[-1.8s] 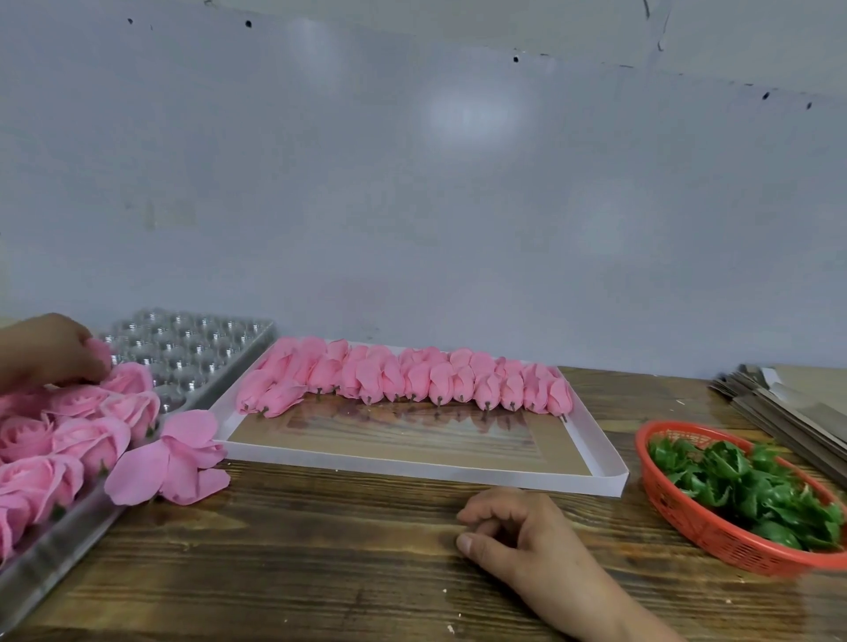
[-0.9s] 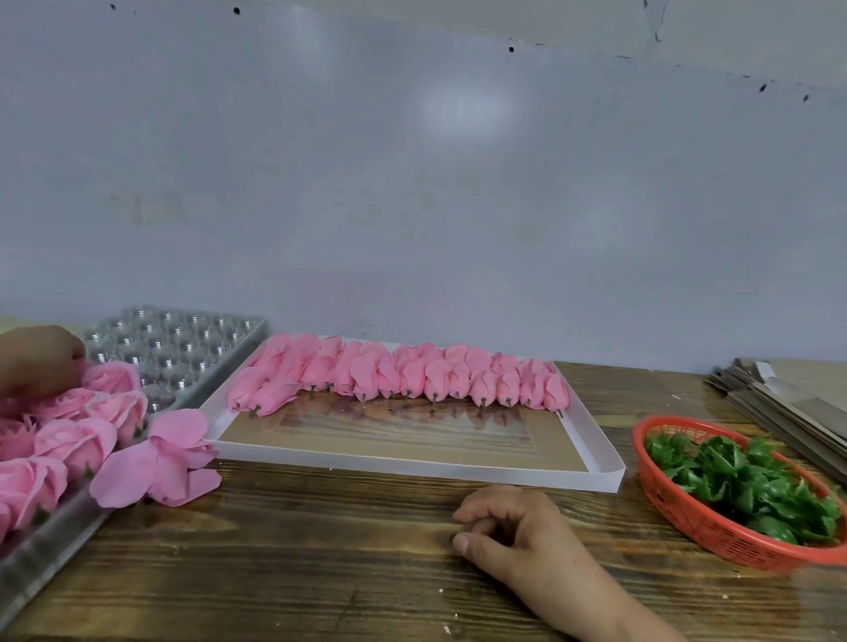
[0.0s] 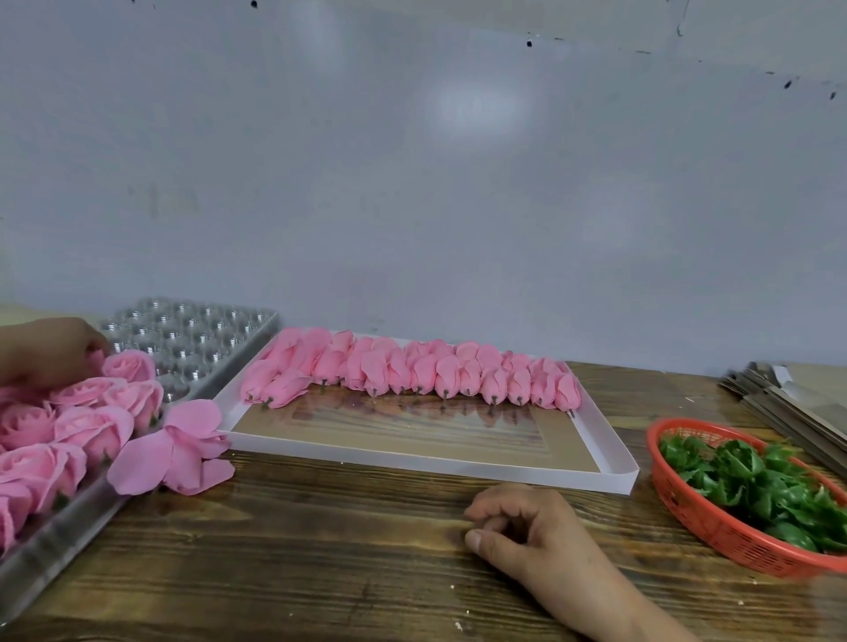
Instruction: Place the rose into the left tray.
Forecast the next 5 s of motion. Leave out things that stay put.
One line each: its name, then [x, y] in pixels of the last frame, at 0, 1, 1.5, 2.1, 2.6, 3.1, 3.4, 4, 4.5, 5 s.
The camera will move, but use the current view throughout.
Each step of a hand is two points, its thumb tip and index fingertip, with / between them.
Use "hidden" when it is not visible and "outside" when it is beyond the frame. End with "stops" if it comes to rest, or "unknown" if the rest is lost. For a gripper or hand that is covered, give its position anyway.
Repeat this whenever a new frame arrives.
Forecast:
finished pink rose: [95, 360] [93, 362] [91, 355] [95, 357] hidden hidden hidden hidden [74, 365] [74, 365]
left hand: [76, 365]/[77, 376] [96, 362]/[98, 373] [69, 364]/[78, 373] [66, 370]/[89, 374] [84, 368]/[92, 379] [101, 372]/[97, 373] [80, 374]/[82, 381] [245, 324]/[239, 295] [302, 339]/[284, 329] [282, 401]/[268, 372]

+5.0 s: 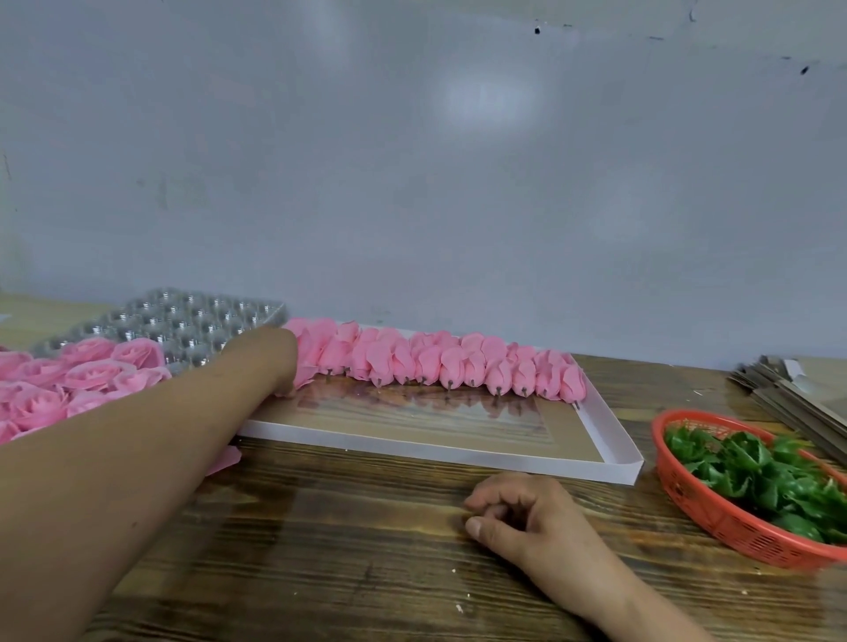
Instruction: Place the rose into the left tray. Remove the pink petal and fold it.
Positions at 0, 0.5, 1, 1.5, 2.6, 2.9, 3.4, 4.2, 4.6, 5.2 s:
pink petal cluster: [303, 376] [309, 383] [374, 381] [466, 378] [486, 422] [437, 379] [313, 379] [276, 405] [217, 471] [331, 367]
loose pink petal layer: hidden hidden hidden [463, 452] [478, 510] [473, 486] [453, 513] [408, 514] [323, 494] [230, 480]
left hand: [289, 390]/[275, 361] [315, 376]/[291, 355] [309, 360]/[292, 358] [458, 381]/[451, 387] [485, 430]/[484, 442] [434, 384]/[422, 388] [305, 378]/[302, 380] [261, 415]/[268, 417] [210, 476]/[218, 487] [318, 388]/[331, 380]
right hand: [461, 526]/[467, 522] [460, 527]/[465, 521] [461, 526]/[465, 524] [465, 518]/[466, 509] [473, 482]/[473, 502] [472, 485]/[495, 519] [453, 500]/[467, 521] [406, 494]/[422, 519] [328, 471]/[361, 503] [266, 451]/[252, 455]

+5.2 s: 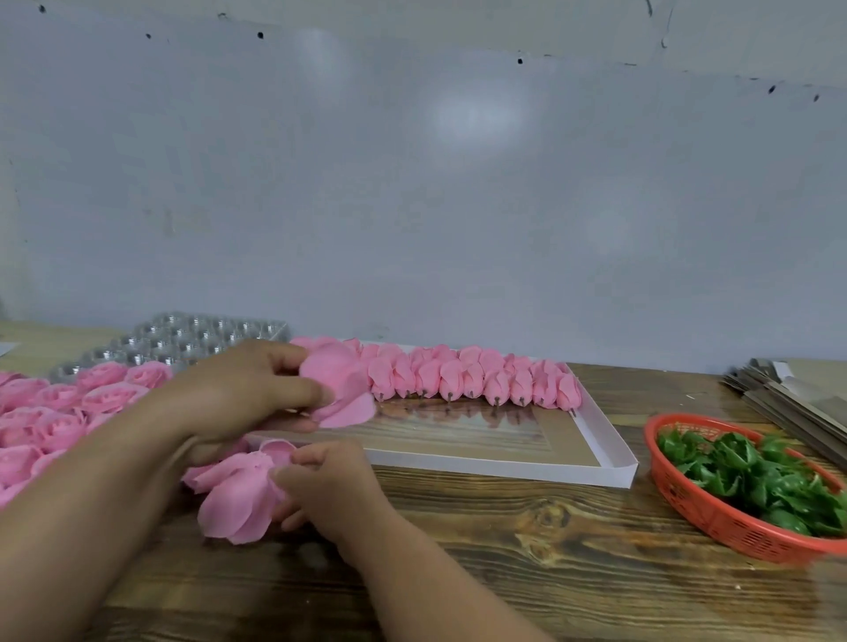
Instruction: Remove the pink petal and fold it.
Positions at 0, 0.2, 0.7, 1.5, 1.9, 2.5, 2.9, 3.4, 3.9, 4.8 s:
pink petal cluster: [337, 384] [424, 381] [485, 425] [509, 455] [514, 465] [516, 474] [516, 487] [551, 447] [513, 445] [509, 444]
left hand: [325, 404]/[337, 396] [419, 396]/[418, 383] [485, 430]/[492, 435] [514, 466]/[515, 460] [523, 483]/[536, 472] [510, 473]/[541, 478] [513, 479]/[543, 482] [538, 421]/[550, 470] [580, 461]/[566, 453] [557, 439]/[565, 453]
right hand: [276, 467]/[262, 471] [352, 471]/[340, 482] [495, 471]/[504, 462] [521, 475]/[533, 437] [511, 475]/[515, 432] [526, 484]/[517, 457] [529, 494]/[525, 478] [566, 448]/[559, 439] [536, 450]/[499, 440] [502, 494]/[510, 501]

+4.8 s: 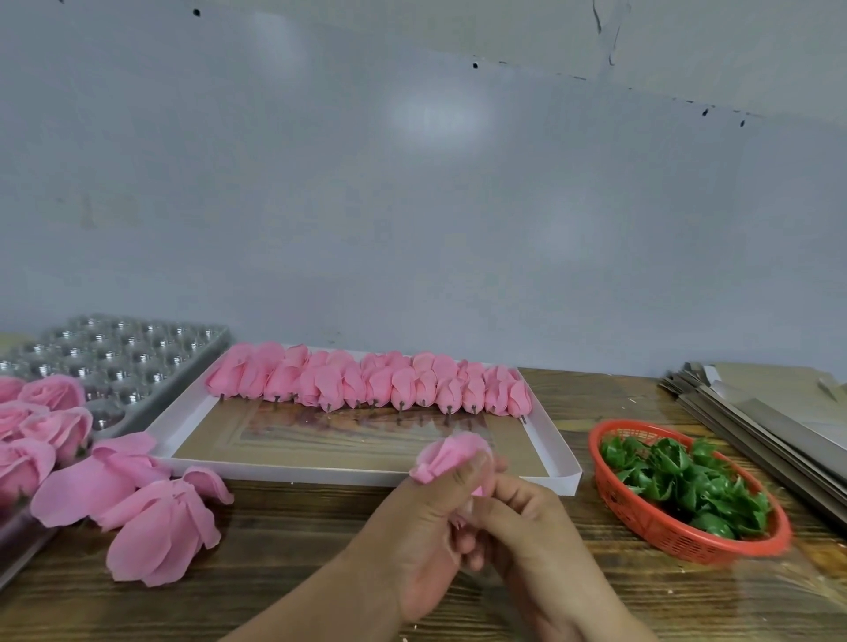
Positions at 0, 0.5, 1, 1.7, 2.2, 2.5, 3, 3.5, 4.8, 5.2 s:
pink petal cluster: [453, 463] [452, 460] [445, 467] [441, 467] [445, 476] [446, 468] [441, 472] [444, 473] [437, 474] [440, 481]
left hand: [500, 458]/[510, 468] [520, 478]/[512, 465] [505, 456]/[520, 477] [502, 456]/[521, 483] [495, 465]/[515, 478] [513, 498]/[520, 479] [489, 463]/[519, 491] [484, 450]/[510, 476] [443, 419]/[491, 473] [436, 422]/[498, 463]
right hand: [444, 517]/[452, 524] [447, 513]/[448, 508] [449, 515]/[444, 528] [443, 514]/[449, 545] [438, 521]/[450, 522] [448, 521]/[444, 524] [449, 525]/[446, 532] [444, 520]/[440, 499] [436, 524]/[456, 478] [440, 508]/[446, 482]

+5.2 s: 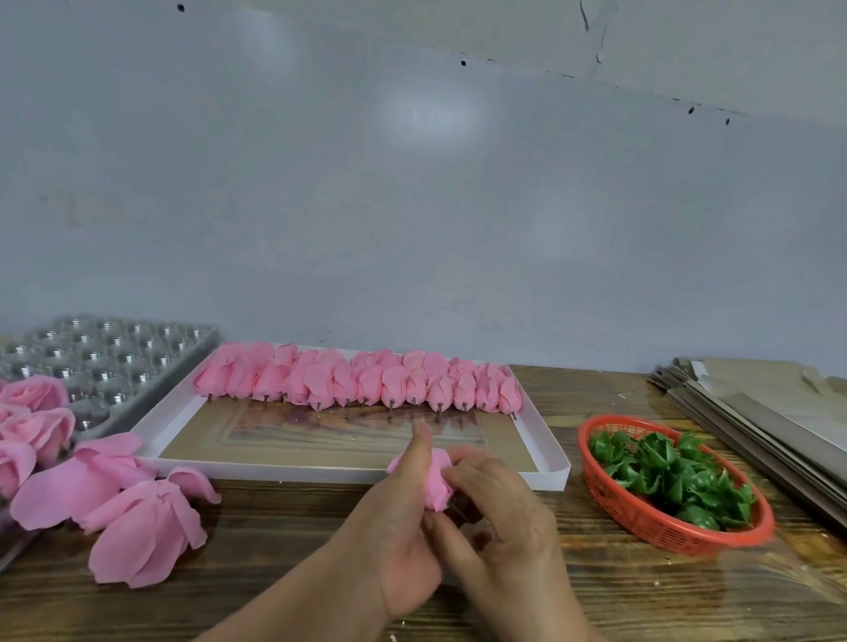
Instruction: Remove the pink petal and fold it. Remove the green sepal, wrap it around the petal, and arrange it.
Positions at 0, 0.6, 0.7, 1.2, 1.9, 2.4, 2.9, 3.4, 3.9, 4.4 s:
pink petal cluster: [427, 477] [419, 465] [420, 465] [422, 476] [421, 481] [422, 482] [421, 480] [422, 476] [402, 452] [412, 452]
green sepal: hidden hidden hidden hidden hidden hidden [610, 447] [567, 425] [465, 506] [444, 510]
left hand: [424, 417]/[484, 458] [477, 463]/[494, 462] [473, 469]/[490, 460] [465, 445]/[477, 477] [454, 446]/[452, 486] [457, 448]/[455, 487] [457, 445]/[455, 487] [457, 441]/[456, 481] [418, 408]/[433, 454] [441, 410]/[460, 466]
right hand: [427, 503]/[433, 477] [440, 507]/[440, 498] [434, 508]/[438, 506] [418, 521]/[427, 514] [615, 479]/[609, 491] [610, 472]/[599, 491] [615, 450]/[622, 462] [565, 429]/[567, 423] [462, 527]/[445, 502] [435, 536]/[427, 527]

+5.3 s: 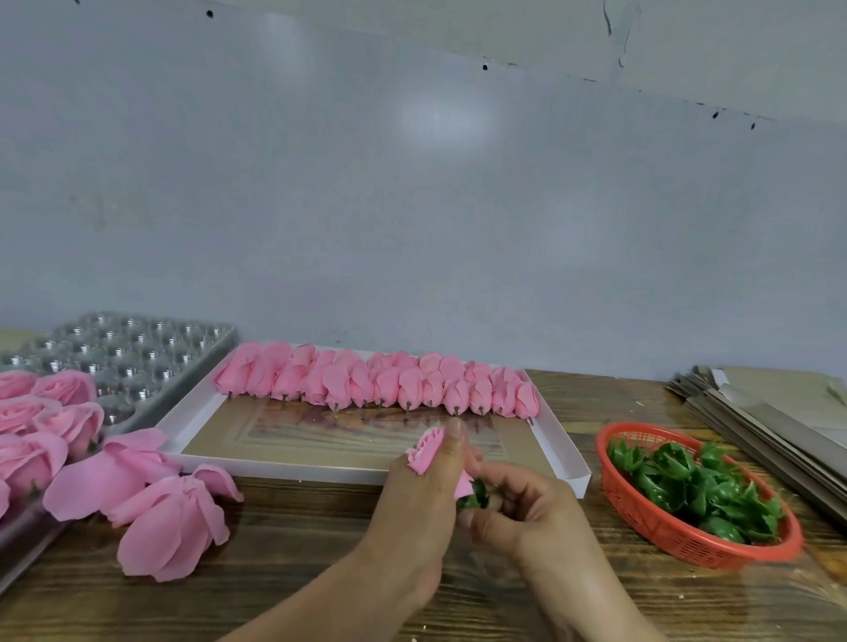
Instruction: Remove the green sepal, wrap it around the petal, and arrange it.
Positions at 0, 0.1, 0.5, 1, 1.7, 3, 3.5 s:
pink petal cluster: [437, 459] [430, 450] [438, 459] [429, 454] [427, 460] [456, 463] [456, 479]
green sepal: [472, 496] [470, 497] [472, 494] [466, 482] [465, 483] [472, 467] [463, 490]
left hand: [462, 424]/[482, 473] [446, 411]/[473, 461] [460, 427]/[486, 473] [445, 416]/[485, 431] [428, 409]/[479, 428] [442, 421]/[507, 437] [450, 435]/[512, 465]
right hand: [456, 525]/[447, 489] [459, 519]/[451, 495] [450, 520]/[442, 488] [459, 509]/[448, 472] [448, 514]/[456, 463] [475, 489]/[475, 459] [467, 490]/[463, 459]

